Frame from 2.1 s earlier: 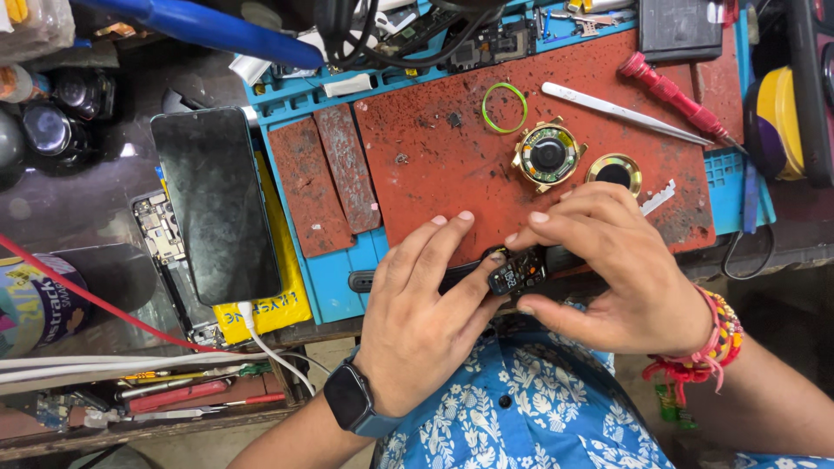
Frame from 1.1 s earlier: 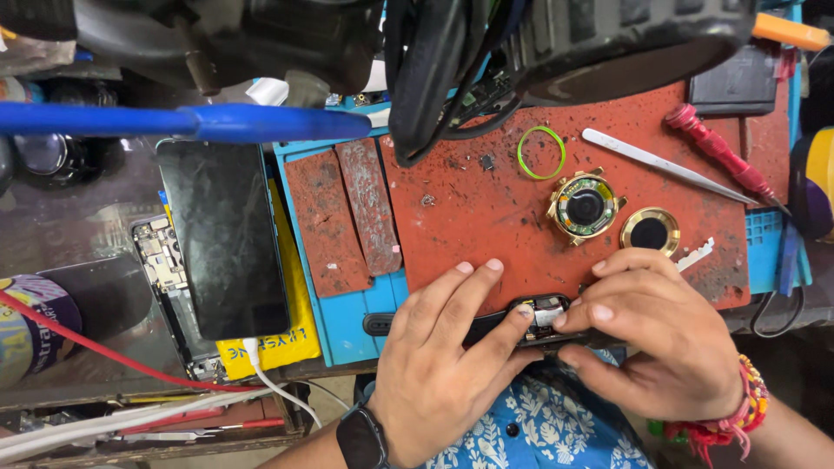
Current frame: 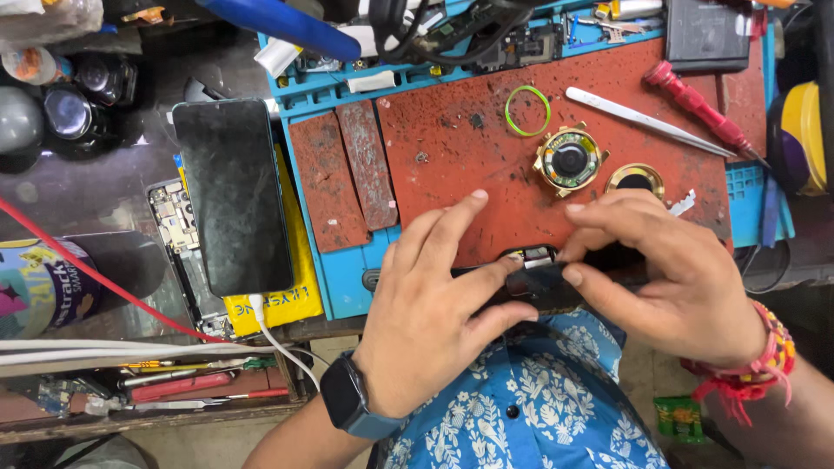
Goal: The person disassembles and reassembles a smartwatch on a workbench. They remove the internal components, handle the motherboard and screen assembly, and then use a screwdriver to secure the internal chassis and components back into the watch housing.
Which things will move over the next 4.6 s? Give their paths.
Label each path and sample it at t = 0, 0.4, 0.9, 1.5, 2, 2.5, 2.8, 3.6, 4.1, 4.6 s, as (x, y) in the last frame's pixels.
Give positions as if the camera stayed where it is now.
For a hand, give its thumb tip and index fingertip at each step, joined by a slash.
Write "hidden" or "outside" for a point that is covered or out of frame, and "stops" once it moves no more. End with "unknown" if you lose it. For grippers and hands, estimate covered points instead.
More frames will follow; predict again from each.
left hand: (525, 323)/(506, 270) (512, 317)/(507, 274) (508, 311)/(507, 273) (508, 311)/(510, 270) (513, 313)/(508, 272) (517, 320)/(497, 282) (522, 318)/(499, 282) (517, 311)/(494, 280) stops
right hand: (576, 274)/(574, 205) (553, 322)/(548, 209) (539, 310)/(523, 208) (534, 313)/(520, 219) (554, 268)/(542, 203) (554, 257)/(552, 192) (551, 252)/(549, 191) (557, 317)/(542, 223) (555, 282)/(546, 199) (600, 252)/(615, 179)

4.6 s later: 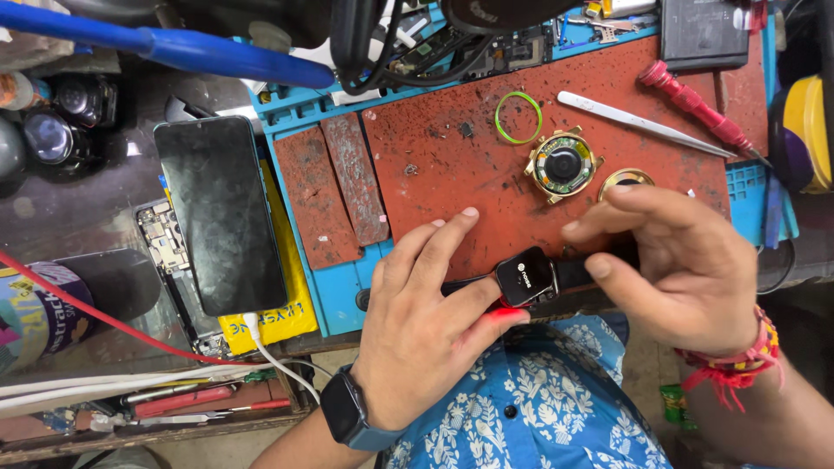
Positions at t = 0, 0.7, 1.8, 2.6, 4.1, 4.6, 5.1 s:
right hand: (599, 261)/(614, 186) (623, 252)/(653, 192) (590, 290)/(616, 199) (530, 335)/(503, 221) (531, 331)/(497, 239) (627, 223)/(643, 169) (695, 121)/(724, 76)

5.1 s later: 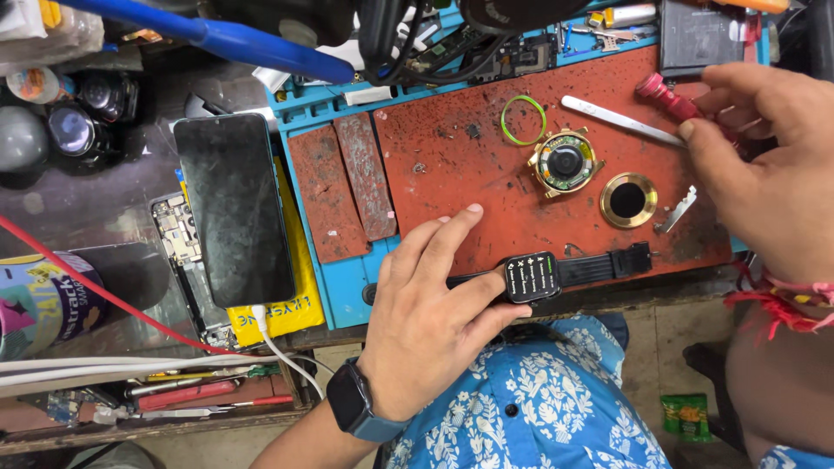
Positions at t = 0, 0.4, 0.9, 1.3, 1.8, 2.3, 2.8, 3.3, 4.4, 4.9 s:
red precision screwdriver: (691, 113) (762, 109) (709, 91) (572, 75) (533, 78) (534, 77) (621, 121) (691, 355) (635, 331) (634, 326)
right hand: (692, 127)/(719, 85) (743, 139)/(742, 106) (671, 111)/(685, 89) (545, 88)/(584, 43) (517, 90)/(544, 54) (516, 87)/(542, 48) (606, 130)/(636, 101) (669, 358)/(727, 325) (620, 339)/(667, 308) (621, 338)/(665, 305)

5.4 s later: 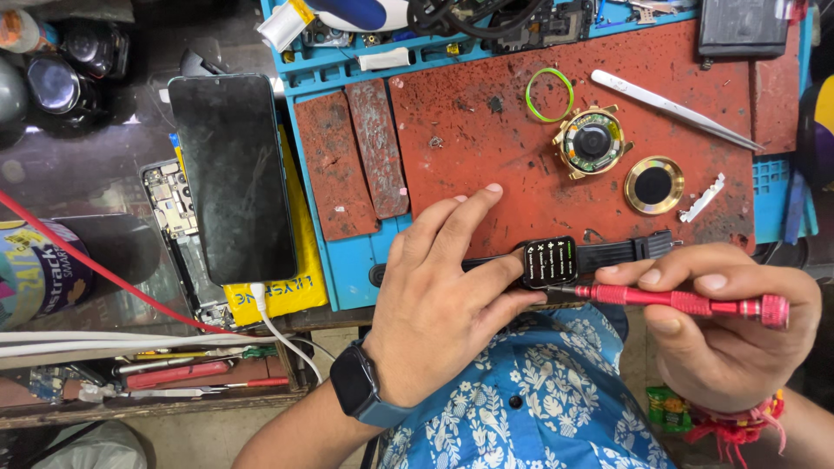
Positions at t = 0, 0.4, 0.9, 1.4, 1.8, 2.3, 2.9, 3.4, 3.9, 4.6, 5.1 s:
red precision screwdriver: (678, 302) (667, 310) (667, 312) (665, 316) (662, 312) (667, 307) (666, 303) (667, 295) (664, 305) stops
right hand: (661, 306)/(711, 274) (645, 317)/(701, 285) (647, 320)/(702, 289) (641, 322)/(700, 292) (640, 320)/(696, 287) (644, 312)/(702, 279) (643, 305)/(700, 272) (643, 299)/(701, 265) (637, 305)/(697, 275) stops

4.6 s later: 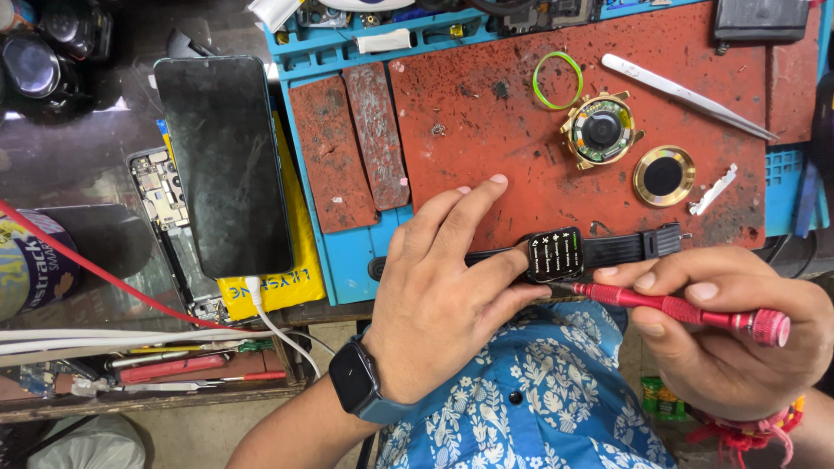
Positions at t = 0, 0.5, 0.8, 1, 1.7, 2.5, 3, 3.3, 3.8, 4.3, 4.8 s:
red precision screwdriver: (678, 309) (679, 307) (678, 303) (679, 304) (732, 241) (670, 215) (650, 190) (644, 171) (689, 177) (647, 205) (650, 201)
right hand: (644, 304)/(715, 279) (646, 302)/(717, 277) (649, 301)/(717, 276) (648, 300)/(717, 276) (715, 253)/(771, 237) (646, 220)/(708, 190) (633, 194)/(687, 159) (632, 177)/(677, 143) (672, 179)/(716, 155) (623, 210)/(685, 178) (627, 203)/(692, 173)

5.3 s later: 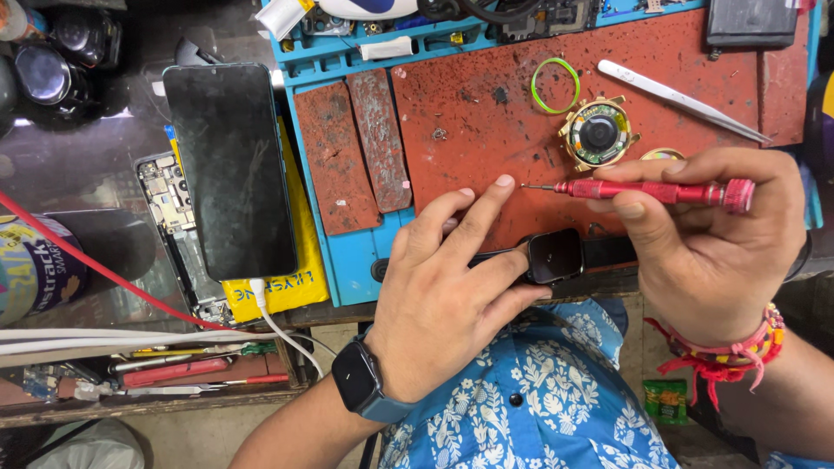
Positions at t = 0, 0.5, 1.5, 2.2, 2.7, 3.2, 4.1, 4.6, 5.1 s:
red precision screwdriver: (652, 191) (654, 190) (715, 356) (660, 347) (658, 345) (651, 345) (650, 339) (643, 333) (610, 317)
right hand: (632, 191)/(691, 169) (631, 188)/(690, 172) (674, 347)/(733, 318) (631, 357)/(680, 331) (626, 357)/(674, 328) (617, 359)/(669, 330) (620, 348)/(669, 325) (615, 335)/(634, 320) (612, 375)/(603, 320)

